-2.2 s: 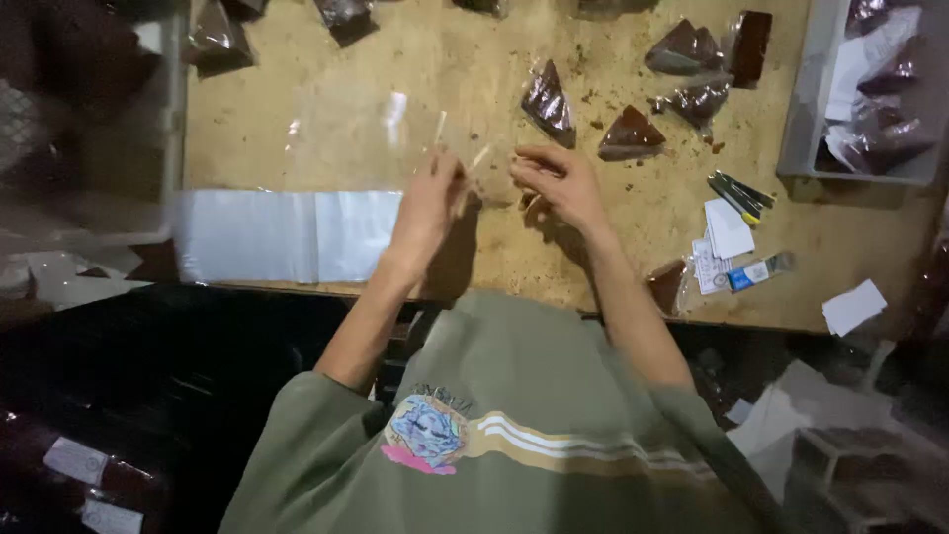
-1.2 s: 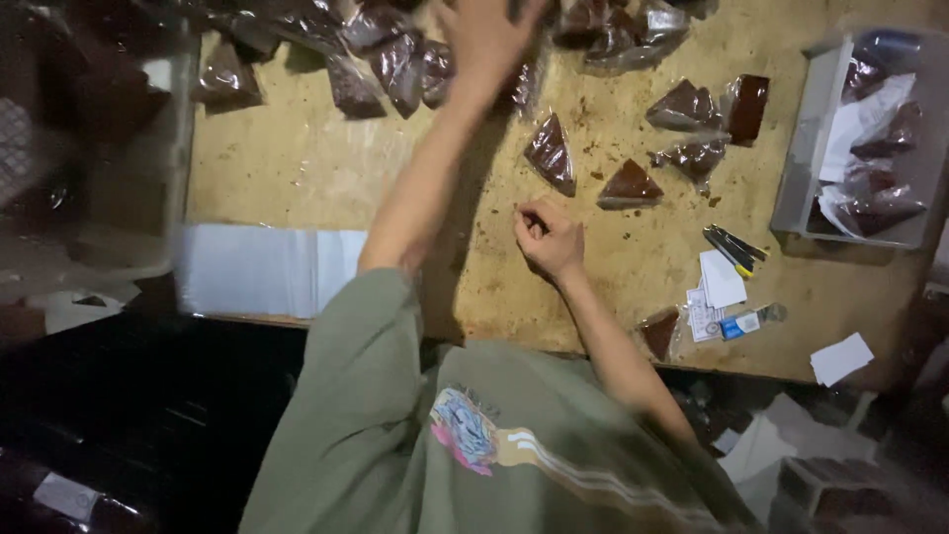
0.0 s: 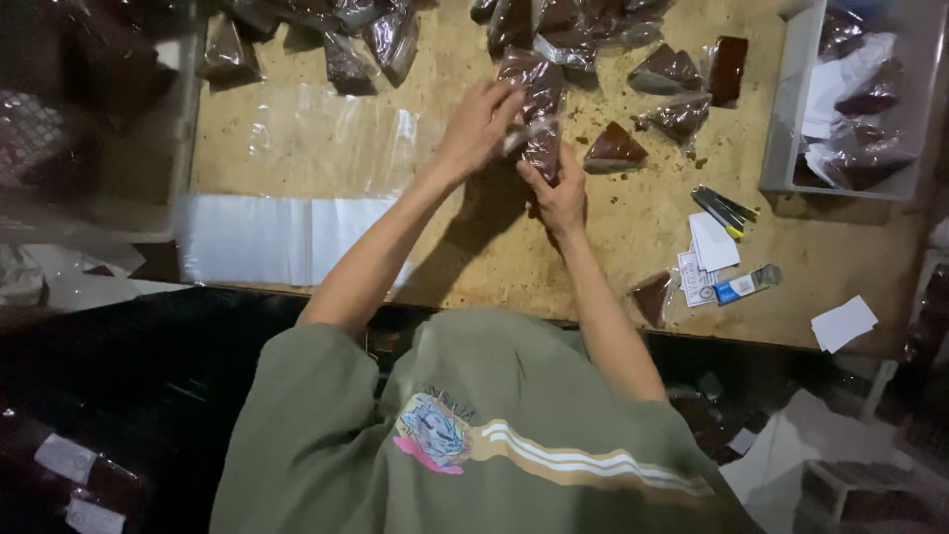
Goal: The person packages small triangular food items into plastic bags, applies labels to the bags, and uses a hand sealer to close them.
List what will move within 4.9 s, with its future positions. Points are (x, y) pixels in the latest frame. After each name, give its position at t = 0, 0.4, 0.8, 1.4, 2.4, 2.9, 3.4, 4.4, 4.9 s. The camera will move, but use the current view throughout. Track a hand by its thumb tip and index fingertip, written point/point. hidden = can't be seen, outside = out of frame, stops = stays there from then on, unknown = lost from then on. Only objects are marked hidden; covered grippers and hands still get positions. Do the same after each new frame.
clear plastic bag: (406, 148) (406, 148) (406, 148) (406, 148) (403, 151) (395, 160) (400, 162) (384, 165) (377, 167)
wrapped brown cake wedge: (512, 133) (543, 152) (548, 127) (548, 156) (543, 204) (542, 202) (458, 232) (437, 187) (422, 203)
wrapped brown cake wedge: (509, 27) (514, 15) (530, 103) (552, 133) hidden hidden hidden hidden hidden
wrapped brown cake wedge: (543, 145) hidden hidden hidden (547, 118) stops
left hand: (522, 96)/(524, 86) (523, 27)/outside (510, 96)/(528, 94) (502, 161)/(496, 118) (454, 196)/(440, 177) (468, 191)/(447, 194) (448, 220)/(451, 204) (471, 225)/(464, 237) (416, 186)/(418, 203)
right hand: (522, 163)/(536, 144) (530, 164)/(538, 153) (546, 143)/(546, 102) (545, 153)/(565, 97) (564, 221)/(541, 205) (561, 221)/(539, 204) (466, 242)/(451, 216) (460, 194)/(450, 185) (472, 204)/(465, 200)

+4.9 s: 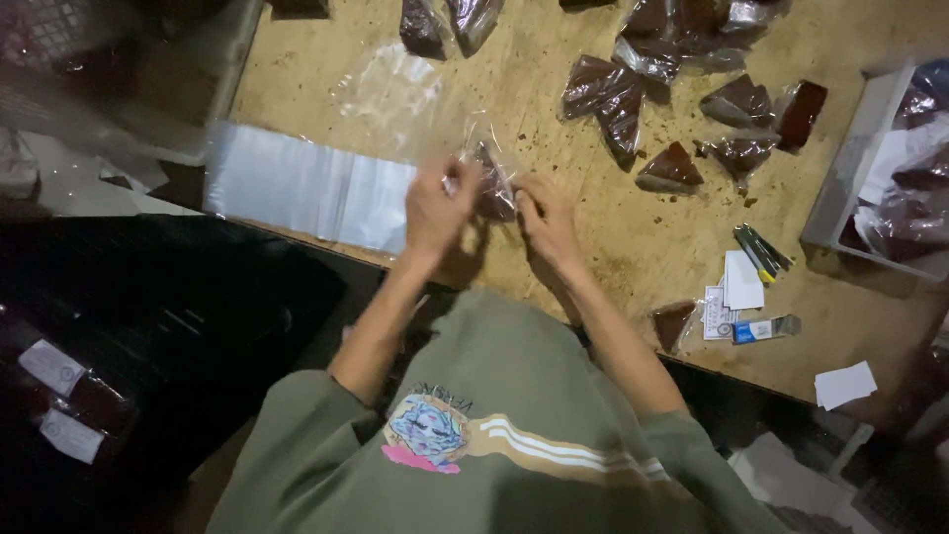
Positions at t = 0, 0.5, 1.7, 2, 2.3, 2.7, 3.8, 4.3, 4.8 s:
clear plastic bag: (442, 136) (457, 147) (442, 146) (442, 146) (436, 141) (444, 149) (456, 149) (440, 144) (447, 125)
wrapped brown cake wedge: (494, 185) (481, 164) (481, 164) (481, 164) (481, 164) (481, 164) (481, 164) hidden hidden
wrapped brown cake wedge: (421, 30) (430, 18) (566, 96) (568, 121) hidden hidden hidden hidden hidden
wrapped brown cake wedge: (473, 22) (473, 22) (587, 118) (573, 126) (595, 190) (592, 201) (595, 190) (555, 238) (501, 186)
left hand: (474, 164)/(470, 181) (432, 29)/outside (551, 91)/(563, 61) (550, 119)/(566, 99) (538, 204)/(504, 128) (529, 206)/(515, 139) (583, 177)/(578, 116) (515, 200)/(504, 142) (518, 230)/(510, 144)
right hand: (519, 194)/(512, 188) (516, 207)/(510, 193) (598, 142)/(593, 121) (589, 150)/(592, 110) (587, 221)/(592, 180) (587, 215)/(602, 169) (597, 205)/(616, 155) (550, 258)/(561, 189) (511, 179)/(511, 160)

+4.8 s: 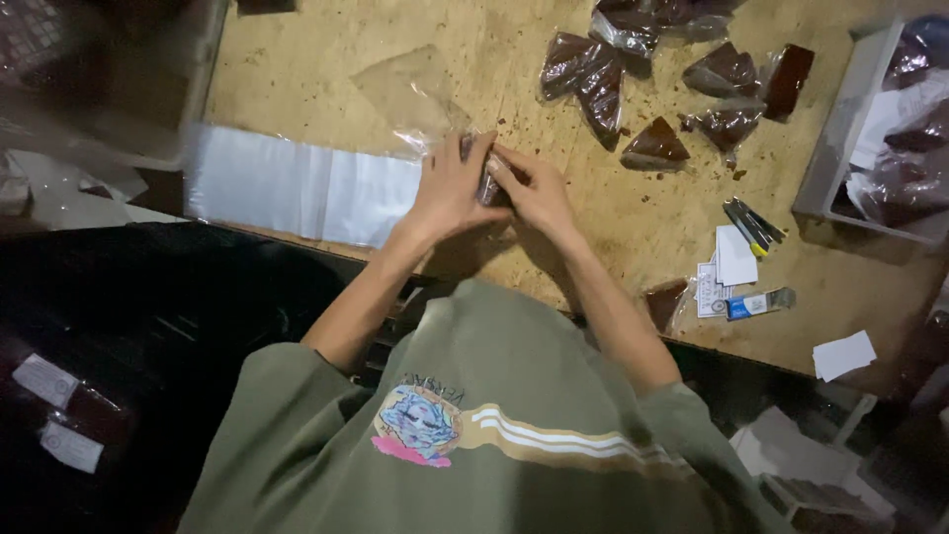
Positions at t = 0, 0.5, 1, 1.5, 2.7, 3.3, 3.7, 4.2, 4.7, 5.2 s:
clear plastic bag: (427, 116) (460, 96) (452, 96) (452, 96) (452, 96) (458, 106) (457, 107) (455, 116) stops
wrapped brown cake wedge: (565, 64) (565, 64) (565, 64) (613, 105) (597, 148) (580, 224) (517, 250) (484, 206) (503, 174) (493, 157)
left hand: (507, 219)/(494, 132) (437, 164)/(502, 100) (557, 168)/(554, 88) (616, 106)/(618, 73) (545, 124)/(545, 92) (494, 171)/(486, 139) (491, 181)/(479, 146) (468, 209)/(459, 206) (493, 205)/(487, 215) (508, 211)/(503, 214)
right hand: (496, 167)/(495, 149) (494, 197)/(516, 222) (559, 171)/(562, 149) (625, 159)/(641, 135) (591, 153)/(608, 109) (574, 245)/(593, 194) (501, 262)/(489, 230) (494, 203)/(491, 174) (510, 202)/(525, 164) (501, 191)/(516, 160)

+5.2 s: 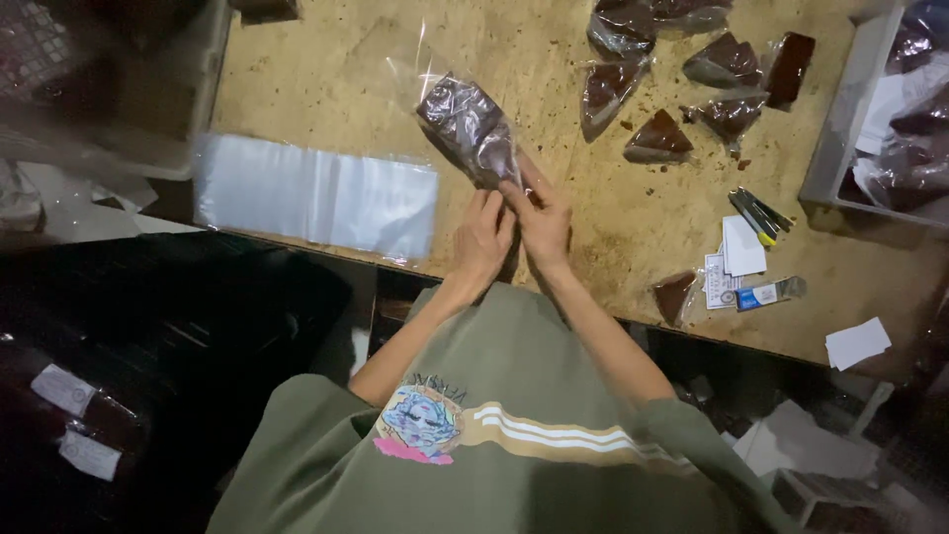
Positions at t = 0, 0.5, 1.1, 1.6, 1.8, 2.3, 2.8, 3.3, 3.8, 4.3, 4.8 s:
clear plastic bag: (457, 119) (445, 114) (445, 107) (445, 107) (445, 107) (445, 107) (440, 104) (453, 96) (483, 74) (472, 75) (471, 51)
wrapped brown cake wedge: (607, 93) (607, 93) (629, 138) (623, 189) (682, 165) (599, 180) (547, 181) (520, 168) hidden hidden hidden
wrapped brown cake wedge: (621, 30) (621, 30) (621, 30) (638, 45) (624, 124) hidden hidden hidden hidden hidden hidden
left hand: (508, 208)/(504, 212) (511, 238)/(513, 227) (619, 130)/(620, 104) (611, 65)/(636, 17) (605, 129)/(644, 102) (550, 163)/(547, 107) (550, 190)/(533, 133) (512, 164)/(519, 130) (482, 183)/(498, 148) (468, 201)/(498, 154) (484, 181)/(504, 127)
right hand: (500, 188)/(515, 157) (508, 190)/(505, 180) (633, 169)/(643, 153) (620, 190)/(635, 172) (691, 174)/(690, 138) (581, 202)/(590, 162) (526, 200)/(544, 144) (533, 176)/(543, 195) (506, 186)/(485, 111) (493, 143)/(502, 108) (687, 209)/(689, 201)

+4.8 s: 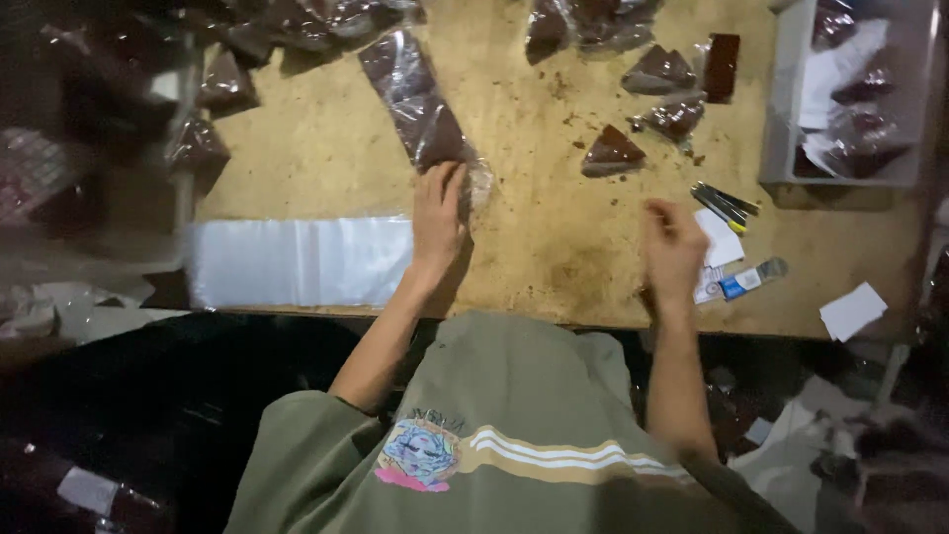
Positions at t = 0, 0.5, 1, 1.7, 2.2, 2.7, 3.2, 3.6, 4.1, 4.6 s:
clear plastic bag: (417, 107) (420, 110) (424, 127) stops
blank white paper slip: (721, 237) (712, 219) (599, 224) (557, 209) (560, 193) (575, 181) (507, 180) (313, 127) stops
printed paper label: hidden hidden (675, 211) (675, 211) (675, 211) (675, 211) (670, 203) (674, 185) (623, 201) (624, 232)
left hand: (456, 219)/(462, 167) (464, 228)/(466, 170) (583, 234)/(566, 168) (544, 206)/(550, 204) (534, 199)/(532, 181) (546, 205)/(536, 162) (485, 173)/(490, 173) (370, 187)/(383, 155) (622, 210)/(617, 214) (605, 196)/(598, 244)
right hand: (649, 211)/(649, 204) (711, 213)/(714, 212) (595, 201)/(609, 200) (582, 205)/(584, 192) (587, 198)/(588, 189) (611, 188)/(640, 163) (661, 231)/(691, 201) (687, 206)/(688, 191) (638, 246)/(630, 235) (644, 246)/(648, 246)

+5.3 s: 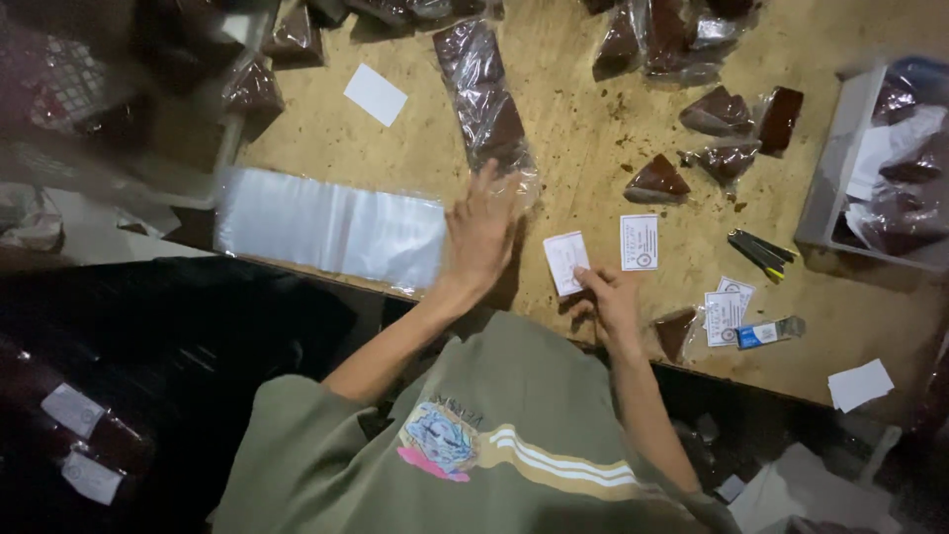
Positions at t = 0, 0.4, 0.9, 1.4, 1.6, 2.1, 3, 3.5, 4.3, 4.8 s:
clear plastic bag: (486, 111) (482, 113) (487, 125) (490, 127) (492, 130) (487, 110) (519, 137) (519, 137) (519, 137) (488, 127)
wrapped brown cake wedge: (617, 49) (617, 49) (617, 49) (617, 49) (617, 49) (617, 49) (646, 168) (627, 207) (644, 191) (567, 254)
wrapped brown cake wedge: hidden hidden hidden hidden hidden hidden outside (602, 20) (620, 178) hidden
printed paper label: (566, 263) (545, 257) (520, 182) (512, 168) (506, 147) (491, 123) (501, 128) stops
left hand: (498, 226)/(521, 177) (506, 204)/(511, 194) (550, 223)/(551, 226) (542, 202)/(526, 206) (553, 212)/(536, 173) (534, 187)/(527, 176) (644, 106)/(648, 93) (601, 35)/(586, 13) (610, 200)/(631, 153) (512, 234)/(522, 196)
right hand: (573, 268)/(579, 275) (550, 256)/(558, 262) (528, 202)/(527, 210) (535, 195)/(537, 207) (547, 175)/(537, 188) (526, 174)/(522, 184) (622, 181)/(649, 146) (619, 209)/(638, 189) (641, 209)/(694, 126) (560, 263)/(558, 238)

